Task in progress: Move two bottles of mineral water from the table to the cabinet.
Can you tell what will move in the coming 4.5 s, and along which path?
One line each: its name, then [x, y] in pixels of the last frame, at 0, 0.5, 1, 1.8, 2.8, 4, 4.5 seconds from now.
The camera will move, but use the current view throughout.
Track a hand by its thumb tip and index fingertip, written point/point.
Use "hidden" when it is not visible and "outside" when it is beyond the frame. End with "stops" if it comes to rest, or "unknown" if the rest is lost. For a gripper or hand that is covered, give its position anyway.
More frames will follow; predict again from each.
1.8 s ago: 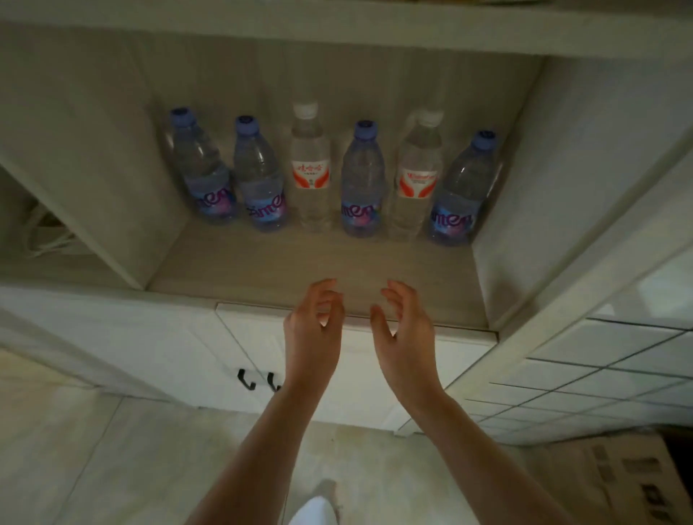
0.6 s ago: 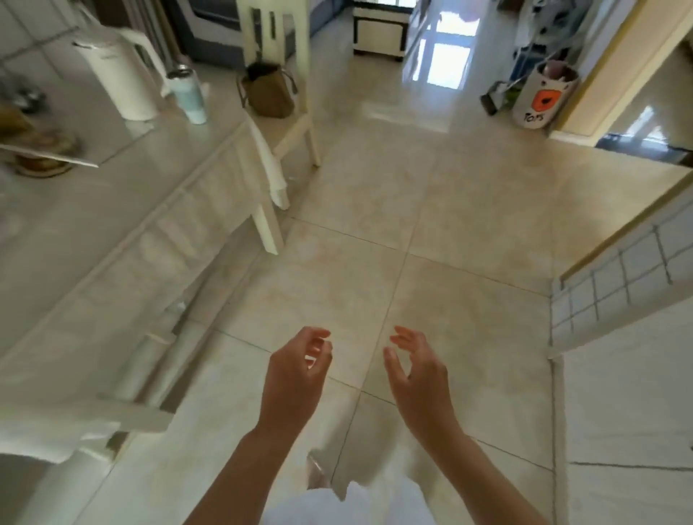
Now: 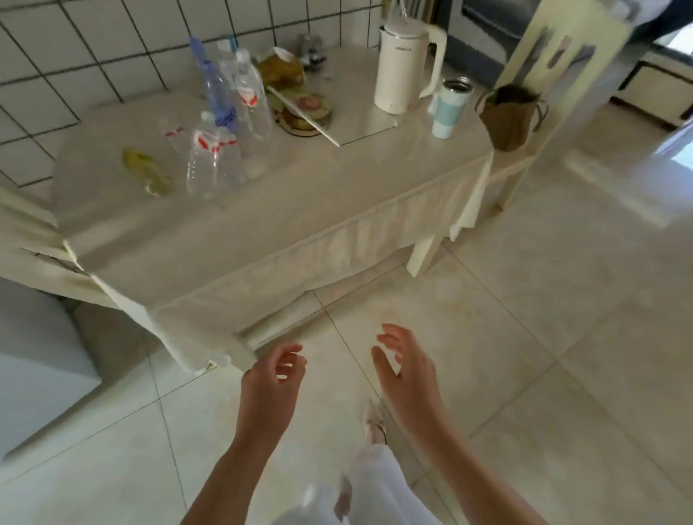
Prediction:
clear water bottle with red and white label: [202, 157] [202, 157] [202, 157] [206, 150] [203, 151] [323, 152] [486, 251]
clear water bottle with red and white label: [251, 96] [251, 96] [251, 96] [251, 91] [263, 101] [362, 164] [524, 292]
left hand: [301, 358]/[306, 351] [296, 222]/[297, 215] [226, 153]/[225, 147] [223, 145]/[190, 140] [218, 143]/[191, 149] [338, 148]/[325, 147] [500, 269]/[493, 237]
right hand: [375, 347]/[382, 326] [339, 212]/[340, 198] [267, 146]/[271, 135] [235, 101]/[269, 94] [249, 109]/[262, 102] [339, 166]/[364, 163] [493, 277]/[531, 295]

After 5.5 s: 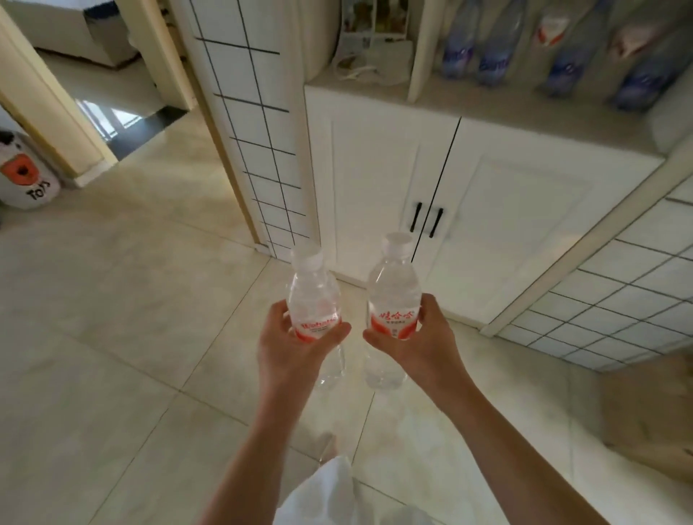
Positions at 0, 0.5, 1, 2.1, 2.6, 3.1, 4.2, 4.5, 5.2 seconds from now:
clear water bottle with red and white label: [315, 318] [378, 198] [474, 102] [472, 32] [469, 36] [466, 33] [471, 28] [471, 28] hidden
clear water bottle with red and white label: [392, 313] [443, 204] [532, 103] [515, 27] [511, 37] [508, 33] [511, 30] [511, 30] hidden
left hand: [349, 331]/[311, 308] [399, 226]/[374, 200] [487, 131]/[469, 110] [485, 49]/[466, 37] [475, 65]/[457, 52] [469, 61]/[453, 50] [448, 95]/[453, 87] [449, 129]/[452, 120] [385, 363]/[378, 358]
right hand: [362, 332]/[398, 297] [409, 229]/[448, 214] [497, 133]/[526, 120] [488, 50]/[515, 36] [481, 76]/[507, 58] [481, 70]/[507, 53] [486, 91]/[494, 82] [485, 112]/[483, 102] [404, 317]/[381, 303]

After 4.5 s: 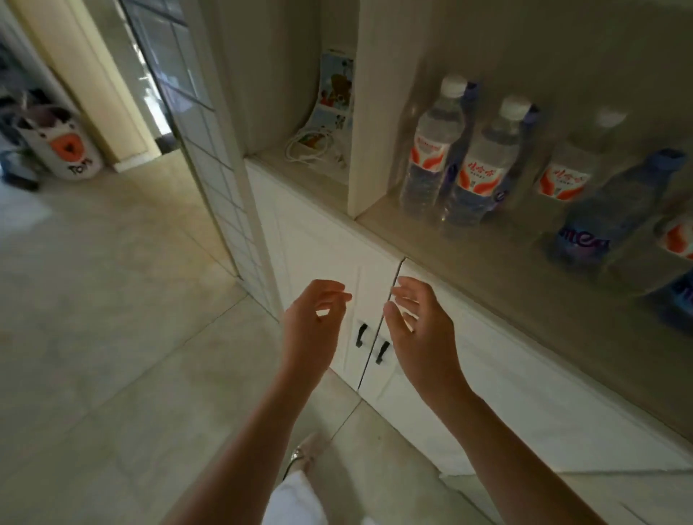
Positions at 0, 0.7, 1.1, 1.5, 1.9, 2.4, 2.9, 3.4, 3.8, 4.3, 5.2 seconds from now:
left hand: [337, 301]/[343, 290] outside unknown
right hand: [385, 300]/[394, 276] outside unknown

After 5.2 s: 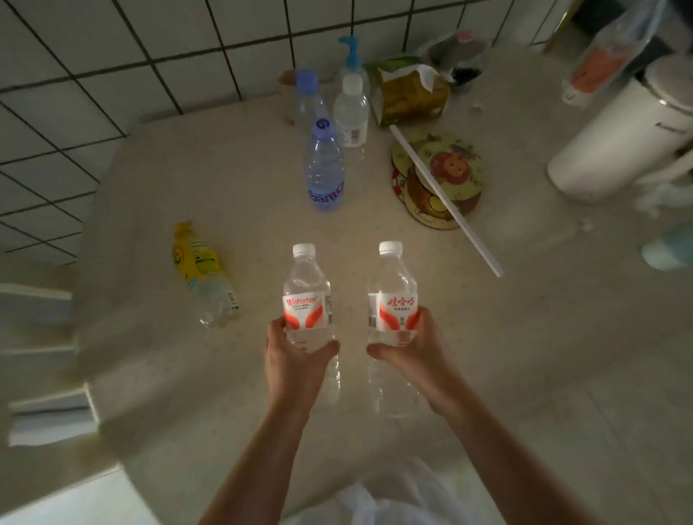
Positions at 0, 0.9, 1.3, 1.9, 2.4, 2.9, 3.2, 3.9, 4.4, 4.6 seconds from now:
clear water bottle with red and white label: [309, 322] outside outside hidden hidden hidden hidden hidden hidden hidden
clear water bottle with red and white label: [393, 325] outside outside hidden hidden hidden hidden hidden hidden hidden
left hand: [338, 346]/[299, 322] outside outside unknown
right hand: [364, 354]/[387, 323] outside outside unknown

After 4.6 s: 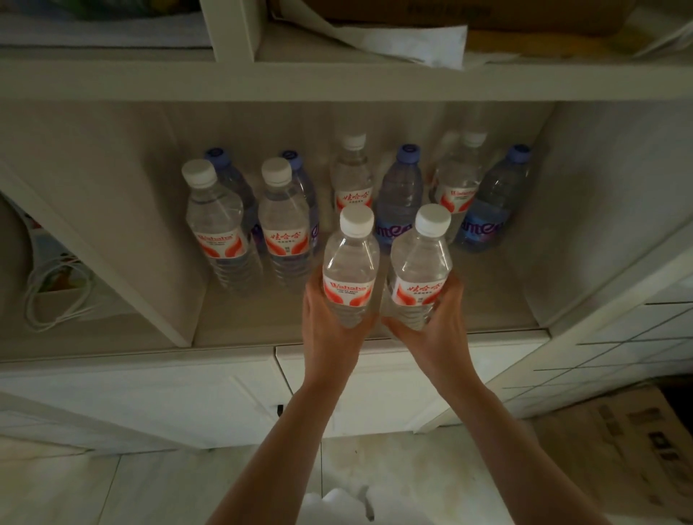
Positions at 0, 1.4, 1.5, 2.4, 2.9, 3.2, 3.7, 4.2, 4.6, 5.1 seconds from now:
clear water bottle with red and white label: [349, 279] [356, 232] [358, 230] [358, 230] hidden hidden hidden hidden hidden hidden
clear water bottle with red and white label: [417, 277] [416, 229] [414, 231] [414, 231] hidden hidden hidden hidden hidden hidden
left hand: [385, 301]/[332, 263] [366, 294]/[330, 252] [359, 303]/[332, 264] outside unknown
right hand: [379, 312]/[427, 266] [391, 289]/[423, 258] [395, 299]/[422, 270] outside outside unknown

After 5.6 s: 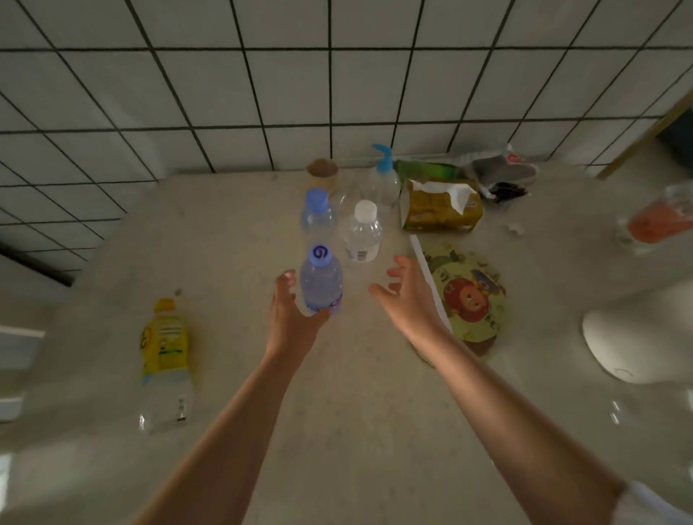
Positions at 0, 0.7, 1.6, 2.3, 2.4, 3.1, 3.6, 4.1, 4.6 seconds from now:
blue Ganten water bottle: [321, 281] [319, 282] [331, 505] outside outside hidden hidden hidden hidden
clear water bottle with white barcode label: [363, 240] [363, 247] [425, 524] outside outside hidden hidden hidden hidden
left hand: [336, 310]/[299, 278] [344, 296]/[313, 275] outside/[334, 481] outside outside unknown
right hand: [367, 286]/[392, 258] [346, 265]/[367, 233] outside/[429, 511] outside outside unknown

